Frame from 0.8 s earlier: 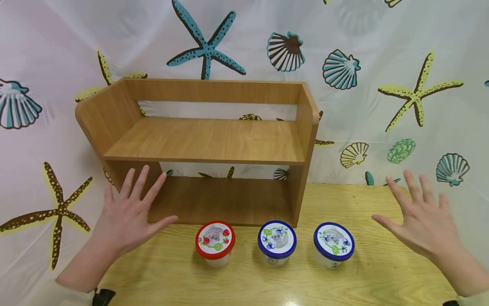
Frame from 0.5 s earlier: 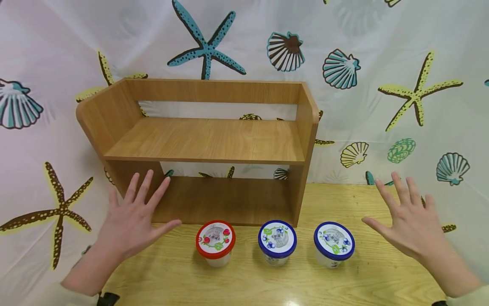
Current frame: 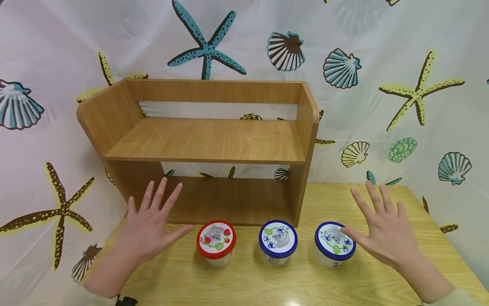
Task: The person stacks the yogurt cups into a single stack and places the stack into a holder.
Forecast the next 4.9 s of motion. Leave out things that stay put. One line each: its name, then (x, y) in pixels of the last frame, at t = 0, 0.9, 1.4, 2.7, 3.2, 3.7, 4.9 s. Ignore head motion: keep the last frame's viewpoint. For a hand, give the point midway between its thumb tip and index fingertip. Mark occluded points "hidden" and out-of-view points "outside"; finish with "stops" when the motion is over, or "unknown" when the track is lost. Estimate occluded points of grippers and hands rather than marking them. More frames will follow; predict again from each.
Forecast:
left hand: (180, 200) (190, 213) (192, 221) (199, 232) stops
right hand: (323, 203) (289, 217) (274, 221) (264, 229) (266, 229) (266, 228) (269, 223)

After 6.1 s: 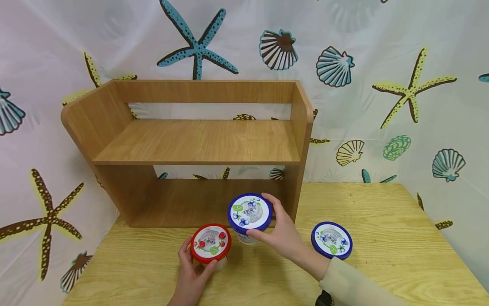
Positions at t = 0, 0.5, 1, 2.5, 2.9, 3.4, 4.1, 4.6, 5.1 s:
blue-lidded yogurt cup: (250, 218) (232, 219) (221, 223) (208, 229) stops
right hand: (241, 205) (225, 205) (215, 208) (235, 207) (263, 209) (297, 208) (323, 213) (315, 224) (312, 229)

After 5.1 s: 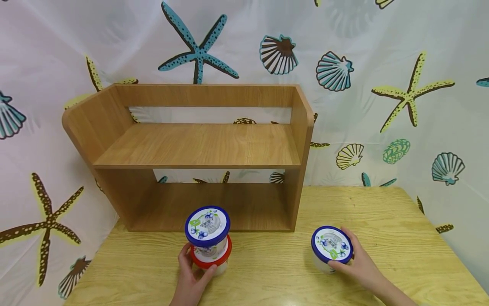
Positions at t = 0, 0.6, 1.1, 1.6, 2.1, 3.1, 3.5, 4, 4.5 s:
blue-lidded yogurt cup: (331, 248) (331, 249) (326, 243) (311, 228) (287, 223) (241, 197) (230, 197) (217, 201) (206, 207)
right hand: (313, 233) (311, 234) (307, 225) (294, 213) (273, 207) (232, 182) (220, 182) (210, 186) (202, 190)

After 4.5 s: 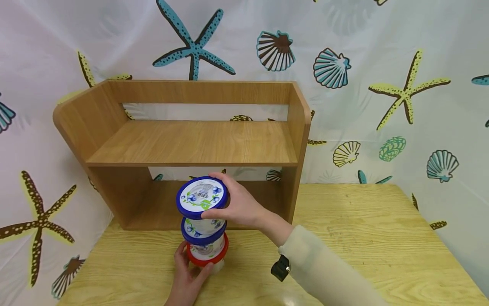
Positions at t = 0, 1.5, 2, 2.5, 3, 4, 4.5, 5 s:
right hand: (199, 188) (254, 172) (291, 138) (286, 119) stops

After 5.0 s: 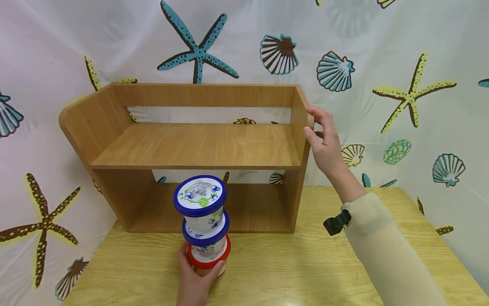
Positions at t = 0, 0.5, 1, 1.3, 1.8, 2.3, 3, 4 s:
red-lidded yogurt cup: (209, 260) (206, 254) (205, 235) (200, 220) (196, 188) (200, 165) (205, 152) (208, 142)
blue-lidded yogurt cup: (206, 240) (201, 229) (199, 207) (195, 186) (188, 147) (194, 122) (199, 112) (202, 105)
blue-lidded yogurt cup: (201, 205) (195, 191) (191, 162) (187, 138) (177, 94) (184, 68) (191, 63) (196, 60)
left hand: (197, 240) (193, 232) (191, 212) (187, 198) (181, 167) (185, 147) (191, 136) (195, 129)

